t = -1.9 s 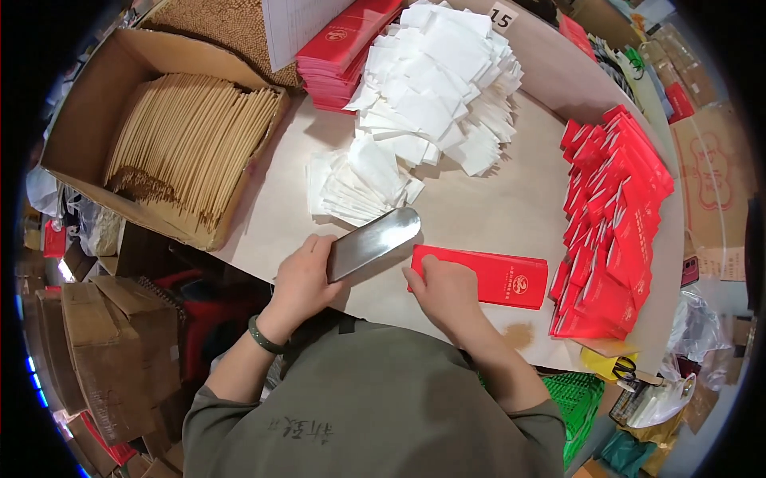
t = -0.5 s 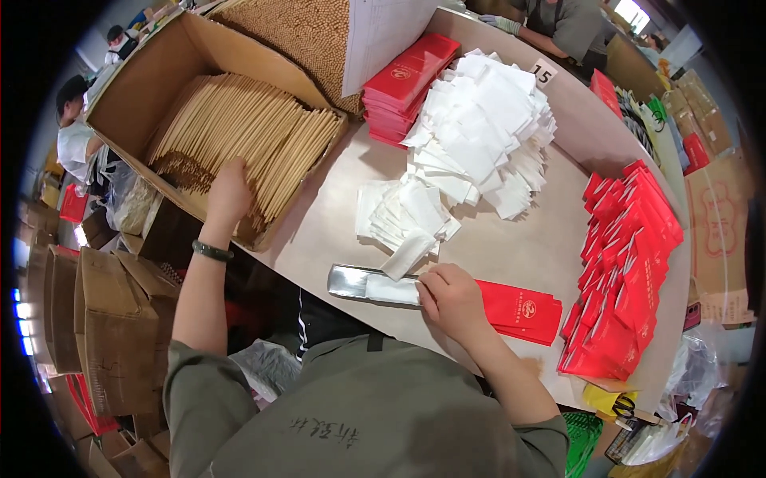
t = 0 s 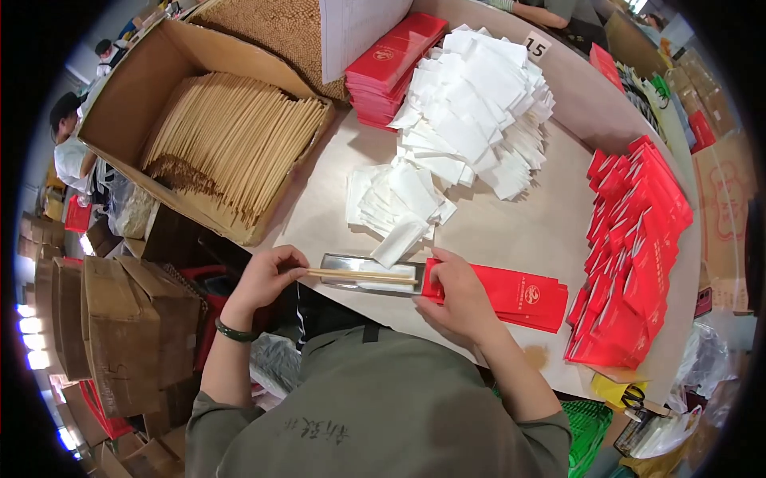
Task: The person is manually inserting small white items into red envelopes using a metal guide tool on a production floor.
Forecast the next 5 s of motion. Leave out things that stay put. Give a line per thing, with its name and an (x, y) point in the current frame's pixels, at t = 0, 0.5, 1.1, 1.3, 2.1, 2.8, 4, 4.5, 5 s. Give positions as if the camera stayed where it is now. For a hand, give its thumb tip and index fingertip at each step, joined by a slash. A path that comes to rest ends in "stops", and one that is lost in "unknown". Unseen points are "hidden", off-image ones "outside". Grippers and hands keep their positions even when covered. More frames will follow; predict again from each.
metal guide tool: (372, 275) (372, 275) (439, 268) (489, 317) (386, 277) stops
red envelope: (496, 295) (480, 312) (621, 312) (592, 312) (592, 312) (562, 342) hidden hidden hidden
red envelope: hidden (511, 297) (511, 297) (519, 297) (504, 303) (504, 303) (506, 296) (493, 308) (501, 306)
white folded napkin: (400, 240) (400, 240) (400, 240) (400, 240) (390, 241) (381, 284) (386, 278) hidden hidden
pair of wooden chopsticks: (357, 276) (408, 266) hidden hidden hidden hidden hidden hidden hidden
pair of wooden chopsticks: hidden hidden hidden hidden hidden hidden (360, 271) (402, 273) (399, 276)
left hand: (308, 271)/(310, 268) (402, 278)/(403, 264) (402, 314)/(399, 294) (433, 344)/(440, 319) (339, 252)/(332, 218) (235, 173)/(235, 166) (304, 265)/(309, 264) (379, 273)/(385, 259) (374, 274)/(370, 247)
right hand: (421, 294)/(433, 279) (417, 304)/(425, 283) (516, 283)/(524, 258) (460, 309)/(464, 282) (406, 247)/(419, 246) (508, 309)/(520, 313) (424, 317)/(424, 289) (424, 308)/(437, 290) (433, 307)/(430, 281)

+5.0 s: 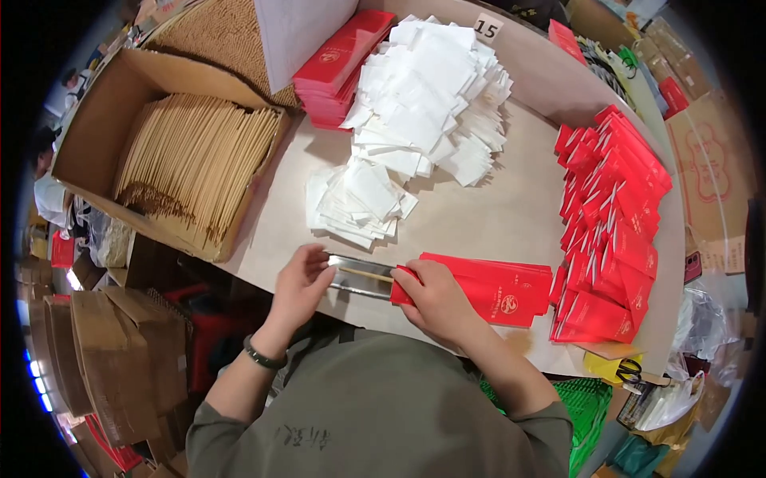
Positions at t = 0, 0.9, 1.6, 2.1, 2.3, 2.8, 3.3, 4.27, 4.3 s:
metal guide tool: (357, 275) (443, 271) (355, 268) (345, 265) (345, 265) (345, 265) (345, 265) (352, 275) (350, 275)
red envelope: (503, 272) (491, 284) (473, 286) (474, 285) (474, 285) (474, 283) (463, 301) (465, 301) (472, 306)
white folded napkin: hidden hidden hidden (381, 195) (376, 196) (357, 268) hidden hidden hidden
pair of wooden chopsticks: hidden hidden hidden (216, 166) (214, 161) (330, 242) (367, 263) hidden hidden
left hand: (343, 276)/(336, 250) (399, 317)/(405, 285) (358, 290)/(369, 246) (210, 197)/(211, 193) (196, 190)/(196, 179) (278, 258)/(278, 258) (346, 262)/(346, 248) (352, 296)/(362, 254) (345, 291)/(354, 252)
right hand: (406, 302)/(399, 276) (419, 305)/(425, 282) (401, 276)/(411, 280) (398, 208)/(402, 207) (390, 211)/(395, 212) (399, 288)/(406, 275) (394, 299)/(402, 275) (385, 298)/(386, 290) (385, 299)/(388, 293)

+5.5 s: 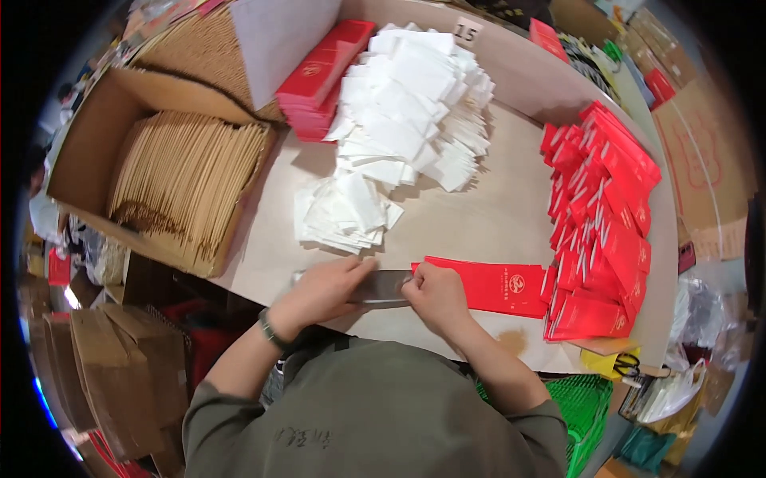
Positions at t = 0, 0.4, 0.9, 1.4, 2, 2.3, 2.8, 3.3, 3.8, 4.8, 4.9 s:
metal guide tool: (363, 287) (321, 289) (321, 289) (321, 289) (326, 283) (331, 298) (408, 266) (391, 276) (343, 286) stops
red envelope: (479, 287) (474, 293) (477, 288) (453, 300) (465, 300) (467, 296) hidden hidden hidden hidden hidden
red envelope: hidden hidden hidden (506, 287) (496, 287) (491, 287) (484, 288) (493, 289) (474, 289) (472, 291) (460, 293)
white folded napkin: hidden (365, 203) (356, 283) hidden hidden hidden hidden hidden hidden hidden hidden
pair of wooden chopsticks: hidden (217, 182) (202, 153) (375, 276) (376, 278) hidden hidden hidden hidden hidden hidden
pair of wooden chopsticks: hidden hidden hidden hidden hidden hidden hidden hidden hidden (339, 287) (363, 284)
left hand: (361, 306)/(371, 264) (218, 209)/(213, 201) (199, 213)/(202, 207) (356, 295)/(363, 283) (373, 282)/(370, 264) (378, 297)/(379, 266) (392, 314)/(390, 289) (358, 307)/(353, 266) (302, 259)/(296, 231) (297, 284)/(298, 282) (335, 289)/(337, 284)
right hand: (412, 283)/(419, 288) (377, 227)/(389, 228) (379, 288)/(384, 277) (388, 311)/(393, 289) (396, 305)/(395, 284) (394, 309)/(390, 291) (475, 295)/(479, 268) (425, 282)/(440, 286) (403, 261)/(412, 263) (411, 309)/(422, 292) (403, 312)/(414, 295)

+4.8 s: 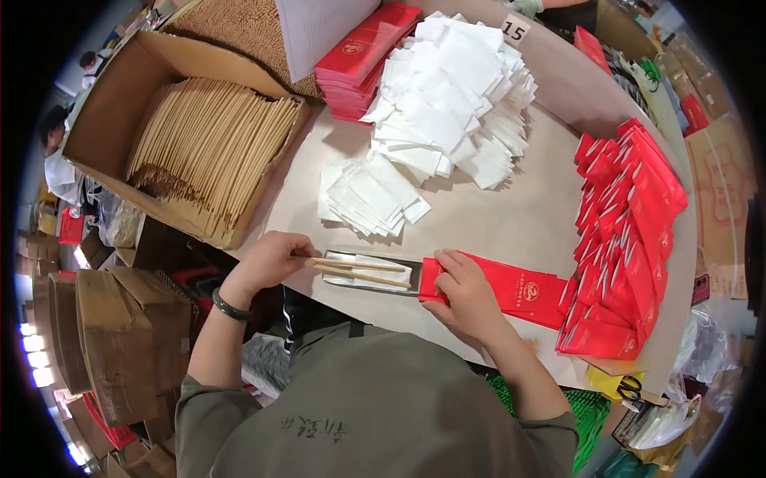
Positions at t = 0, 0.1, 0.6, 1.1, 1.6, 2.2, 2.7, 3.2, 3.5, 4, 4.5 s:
metal guide tool: (372, 274) (372, 274) (372, 274) (411, 238) (412, 269) (361, 292) (337, 274) (337, 274) (337, 274) (337, 274) (389, 244)
red envelope: hidden hidden hidden (501, 282) (486, 301) (476, 297) (474, 288) (474, 284) (469, 294) (466, 300) hidden
white folded napkin: hidden hidden hidden hidden hidden hidden (419, 185) (363, 270) hidden hidden hidden
pair of wooden chopsticks: (357, 270) (382, 269) hidden hidden hidden hidden hidden hidden hidden hidden hidden
pair of wooden chopsticks: hidden hidden hidden hidden hidden hidden (238, 152) (308, 246) (368, 275) hidden hidden
left hand: (314, 263)/(315, 260) (353, 272)/(355, 267) (416, 298)/(415, 259) (395, 294)/(381, 268) (377, 320)/(390, 286) (359, 315)/(371, 267) (230, 180)/(229, 177) (268, 248)/(271, 243) (340, 278)/(344, 271) (396, 298)/(393, 259) (372, 300)/(360, 281)
right hand: (428, 300)/(441, 285) (420, 302)/(433, 286) (420, 293)/(424, 272) (568, 239)/(582, 235) (415, 313)/(424, 288) (406, 288)/(414, 292) (431, 198)/(438, 198) (401, 288)/(413, 272) (400, 307)/(411, 286) (406, 300)/(408, 276) (546, 263)/(560, 251)

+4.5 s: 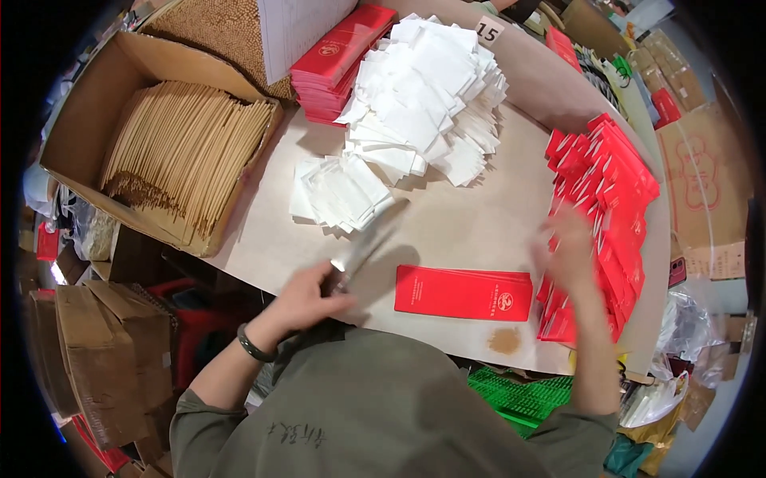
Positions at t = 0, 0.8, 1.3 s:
metal guide tool: (366, 245) (351, 287) (345, 285)
left hand: (352, 302)/(338, 284) (342, 311)/(351, 266) (197, 193)/(193, 190)
right hand: (521, 255)/(535, 243) (398, 281)/(407, 284) (405, 195)/(413, 194)

